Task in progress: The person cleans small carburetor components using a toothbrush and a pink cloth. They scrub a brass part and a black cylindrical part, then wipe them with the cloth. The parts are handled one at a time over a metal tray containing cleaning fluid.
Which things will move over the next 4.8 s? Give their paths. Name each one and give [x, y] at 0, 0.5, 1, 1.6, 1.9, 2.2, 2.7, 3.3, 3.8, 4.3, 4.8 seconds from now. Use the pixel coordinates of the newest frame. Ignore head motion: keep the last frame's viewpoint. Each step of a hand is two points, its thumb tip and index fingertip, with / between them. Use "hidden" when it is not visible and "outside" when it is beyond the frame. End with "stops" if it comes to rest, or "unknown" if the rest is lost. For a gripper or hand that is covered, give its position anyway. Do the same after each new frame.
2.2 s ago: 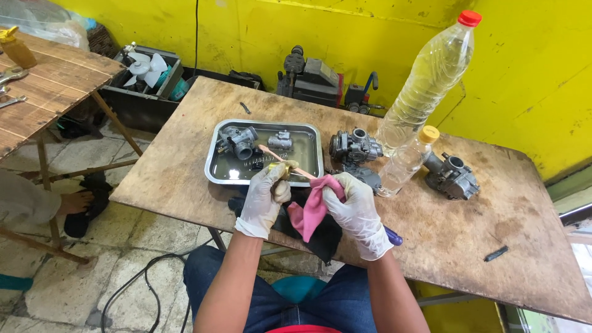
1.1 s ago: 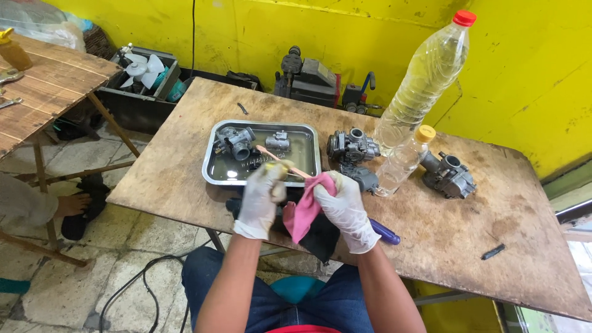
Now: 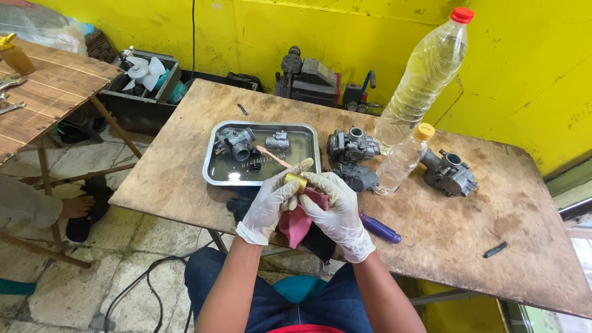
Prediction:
brass cylindrical carburetor slide: [295, 182] [303, 192] [378, 198] [434, 193] [423, 195] [426, 194] [429, 201] [422, 204] [424, 203] [439, 200] [441, 209]
left hand: [301, 179]/[307, 165] [317, 208]/[317, 164] [290, 204]/[294, 161] [275, 199]/[279, 168] [274, 200]/[279, 169] [273, 198]/[277, 170] [272, 197]/[277, 170] [268, 193]/[274, 171] stops
right hand: [301, 196]/[305, 174] [304, 201]/[309, 180] [375, 211]/[387, 191] [430, 203]/[440, 192] [421, 201]/[434, 191] [423, 205]/[437, 193] [422, 210]/[430, 190] [349, 238]/[348, 229] [417, 211]/[419, 194] [424, 196]/[431, 187] [424, 212]/[433, 204]

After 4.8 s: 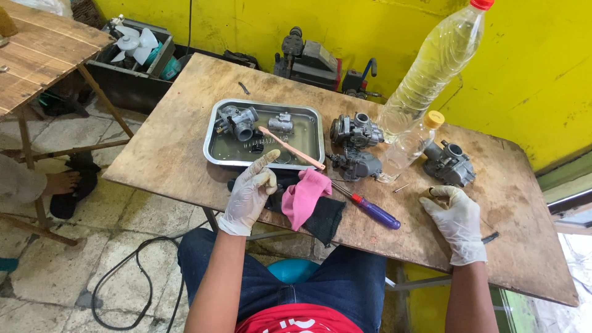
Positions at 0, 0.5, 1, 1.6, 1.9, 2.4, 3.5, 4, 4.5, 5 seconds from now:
pink cloth: [304, 196] [304, 196] [397, 209] [402, 217] [404, 210] stops
brass cylindrical carburetor slide: [439, 197] [427, 196] hidden hidden hidden hidden hidden hidden hidden hidden
black round carburetor cap: hidden hidden [285, 157] [285, 157] [285, 157] [285, 157] [284, 154] [283, 148] [282, 141] [282, 142]
left hand: [269, 174]/[274, 151] [262, 167]/[275, 151] [239, 163]/[269, 148] [225, 163]/[257, 145] [210, 168]/[241, 147] [205, 171]/[233, 149] [208, 169]/[236, 148] [217, 167]/[239, 148] [231, 164]/[244, 147] [237, 164]/[245, 147]
right hand: [422, 200]/[431, 192] [313, 210]/[318, 172] [420, 192]/[428, 185] [415, 202]/[417, 191] [344, 200]/[342, 183] [300, 162]/[300, 160] [288, 150]/[292, 154] [289, 140]/[289, 147] [289, 131]/[289, 137] [290, 134]/[289, 141]

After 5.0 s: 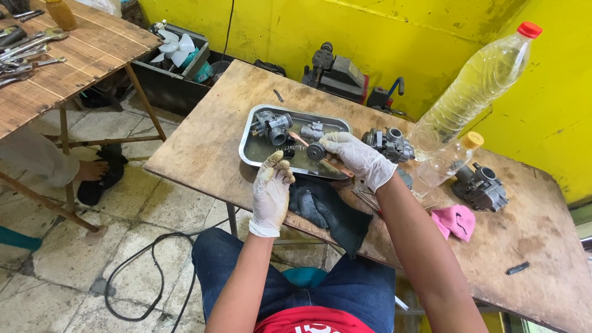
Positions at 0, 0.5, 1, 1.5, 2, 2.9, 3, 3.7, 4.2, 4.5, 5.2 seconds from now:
black round carburetor cap: [315, 151] [315, 154] [308, 172] [318, 187] [334, 205] stops
pink toothbrush: [321, 154] [321, 154] [321, 154] [321, 154] [321, 154] [335, 145] [340, 155] [360, 190] [367, 233] [365, 232] [364, 228]
left hand: [269, 168]/[278, 153] [305, 175]/[293, 152] [322, 182]/[301, 152] [333, 200]/[321, 166] [318, 183]/[318, 166] [328, 194]/[324, 171] [328, 193]/[324, 171] [328, 194]/[324, 173] [331, 203]/[335, 177] [330, 212]/[339, 187] [332, 211]/[340, 200]
right hand: [321, 144]/[320, 151] [318, 146]/[317, 151] [310, 158]/[310, 166] [327, 186]/[326, 191] [337, 210]/[347, 213] [339, 163]/[334, 150] [351, 179]/[345, 166] [363, 211]/[360, 201] [372, 261]/[365, 238] [371, 260]/[362, 237] [372, 256]/[358, 233]

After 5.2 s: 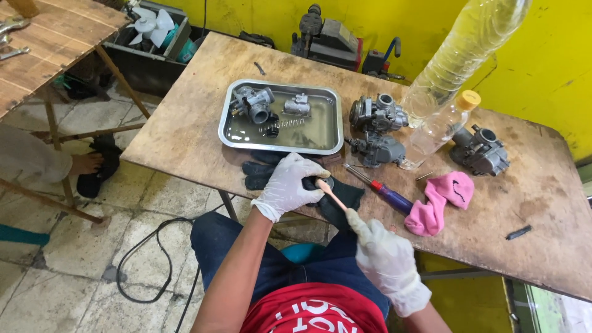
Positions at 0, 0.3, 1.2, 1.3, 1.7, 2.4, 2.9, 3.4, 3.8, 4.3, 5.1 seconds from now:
right hand: [365, 231]/[349, 209] [369, 232]/[353, 211] [378, 232]/[355, 209] [370, 225]/[350, 203] [370, 220]/[356, 197] [373, 223]/[356, 204] [366, 225]/[348, 204] [365, 214]/[354, 210] [367, 228]/[347, 208] [369, 220]/[358, 199] [373, 223]/[354, 205]

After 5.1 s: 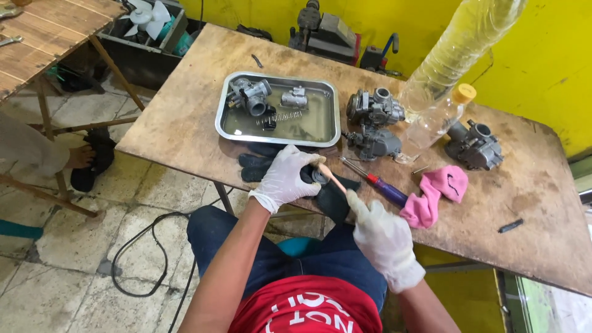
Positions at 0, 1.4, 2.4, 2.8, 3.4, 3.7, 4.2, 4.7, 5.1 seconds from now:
pink toothbrush: [345, 191] [345, 194] [354, 190] [352, 190] [341, 187] [345, 183] [349, 189] [351, 189] [349, 179]
right hand: [369, 216]/[350, 197] [367, 209]/[349, 197] [364, 202]/[356, 193] [366, 204]/[358, 197] [356, 197]/[345, 190] [363, 197]/[350, 186] [364, 203]/[351, 191] [366, 205]/[353, 193] [364, 188]/[346, 178]

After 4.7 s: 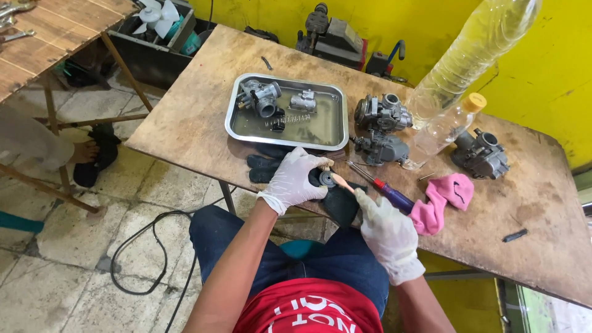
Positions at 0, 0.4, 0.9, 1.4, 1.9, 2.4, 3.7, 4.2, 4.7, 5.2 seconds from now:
pink toothbrush: [357, 194] [355, 184] [347, 189] [354, 188] [346, 182] [348, 189] [362, 200] [360, 202] [359, 198] [353, 193]
right hand: [371, 210]/[359, 198] [370, 193]/[352, 183] [358, 199]/[349, 193] [364, 198]/[352, 191] [354, 189]/[343, 184] [354, 195]/[350, 197] [372, 213]/[367, 207] [364, 219]/[363, 209] [366, 210]/[362, 205] [362, 204]/[355, 197]

